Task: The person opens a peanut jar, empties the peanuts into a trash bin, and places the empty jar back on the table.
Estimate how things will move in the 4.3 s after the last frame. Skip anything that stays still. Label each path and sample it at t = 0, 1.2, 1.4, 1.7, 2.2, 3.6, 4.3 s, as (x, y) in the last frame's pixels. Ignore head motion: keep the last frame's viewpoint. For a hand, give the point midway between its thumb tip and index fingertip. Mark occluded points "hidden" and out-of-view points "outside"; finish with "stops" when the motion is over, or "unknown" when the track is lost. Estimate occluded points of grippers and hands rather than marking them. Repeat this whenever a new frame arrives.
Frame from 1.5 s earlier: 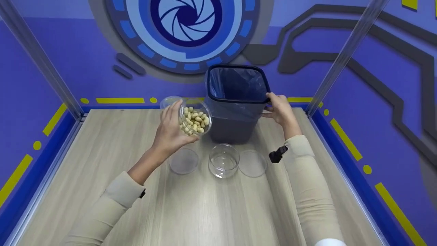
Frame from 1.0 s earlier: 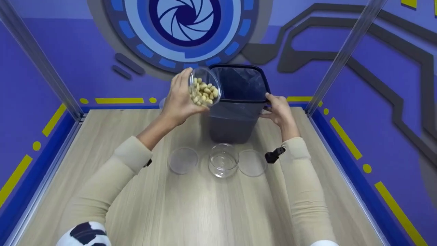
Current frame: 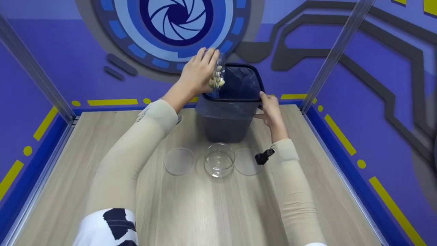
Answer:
left hand: (218, 73) (218, 68) (217, 68) (216, 66) (215, 64) (218, 66) (217, 67)

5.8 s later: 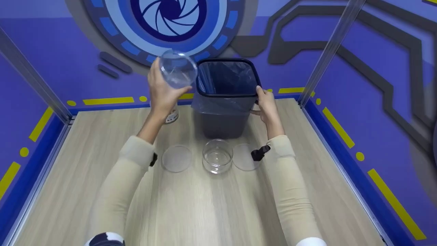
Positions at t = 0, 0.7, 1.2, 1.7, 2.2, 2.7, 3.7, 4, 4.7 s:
short clear plastic jar: (178, 70) (144, 134) (136, 144) (138, 153) (140, 158) (139, 158) (128, 151) stops
clear peanut jar with label: (171, 115) (171, 115) (171, 115) (171, 115) (171, 115) (171, 115) (156, 109) (157, 108) (160, 107)
left hand: (179, 77) (144, 134) (140, 147) (141, 156) (144, 161) (147, 152) (165, 109) (164, 110) (172, 115)
right hand: (261, 91) (261, 91) (247, 118) (220, 147) (217, 150) (215, 152) (194, 144) stops

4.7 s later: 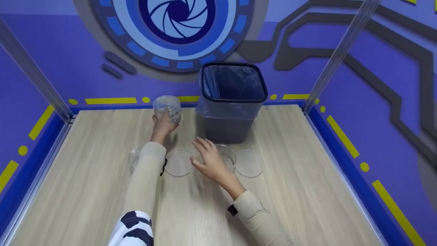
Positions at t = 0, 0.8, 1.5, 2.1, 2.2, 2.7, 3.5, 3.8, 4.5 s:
clear peanut jar with label: (168, 111) (169, 118) (170, 121) (170, 121) (170, 122) (167, 115) (185, 142) (189, 146) (192, 147)
round translucent plastic lid: (167, 103) (168, 109) (168, 111) (169, 111) (170, 113) (171, 108) (196, 138) (203, 145) (206, 147)
left hand: (175, 118) (168, 119) (167, 122) (170, 117) (170, 118) (171, 113) (196, 143) (201, 150) (201, 157)
right hand: (195, 151) (196, 150) (198, 150) (199, 149) (200, 148) (207, 145) stops

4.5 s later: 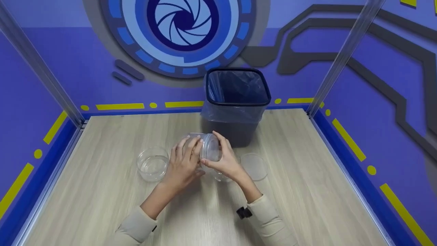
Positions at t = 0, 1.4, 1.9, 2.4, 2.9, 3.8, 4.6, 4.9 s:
clear peanut jar with label: (197, 150) (194, 159) (198, 157) (202, 156) (198, 153) stops
round translucent plastic lid: (211, 150) (207, 161) (211, 158) (230, 157) (274, 155) (299, 164) (308, 163) (307, 163)
left hand: (206, 159) (202, 163) (205, 164) (201, 160) (197, 158) stops
right hand: (210, 148) (203, 167) (207, 158) (228, 159) (274, 154) (306, 164) (315, 168) (313, 166)

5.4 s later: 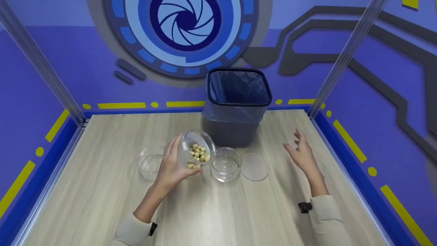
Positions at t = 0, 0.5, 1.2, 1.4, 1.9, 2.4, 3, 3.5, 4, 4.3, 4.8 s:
clear peanut jar with label: (195, 150) (196, 150) (194, 148) (192, 148) (192, 146) (196, 134) (203, 88) (211, 76) (217, 73) (218, 73) (219, 75)
left hand: (195, 154) (195, 154) (194, 154) (192, 153) (191, 150) (195, 138) (204, 93) (213, 79) (220, 75) (222, 75) (222, 79)
right hand: (293, 138) (276, 104) (270, 103) stops

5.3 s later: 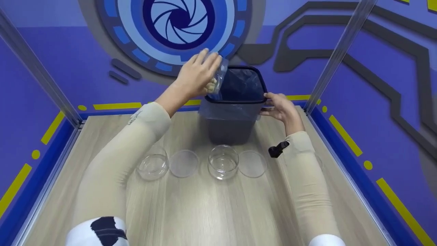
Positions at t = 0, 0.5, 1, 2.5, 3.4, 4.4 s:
clear peanut jar with label: (214, 74) (216, 74) (216, 73) (216, 72) (215, 72) (194, 89)
left hand: (217, 78) (219, 76) (219, 75) (218, 74) (217, 75) (194, 93)
right hand: (265, 99) (266, 99) (265, 99) (265, 99) (265, 100) (268, 123)

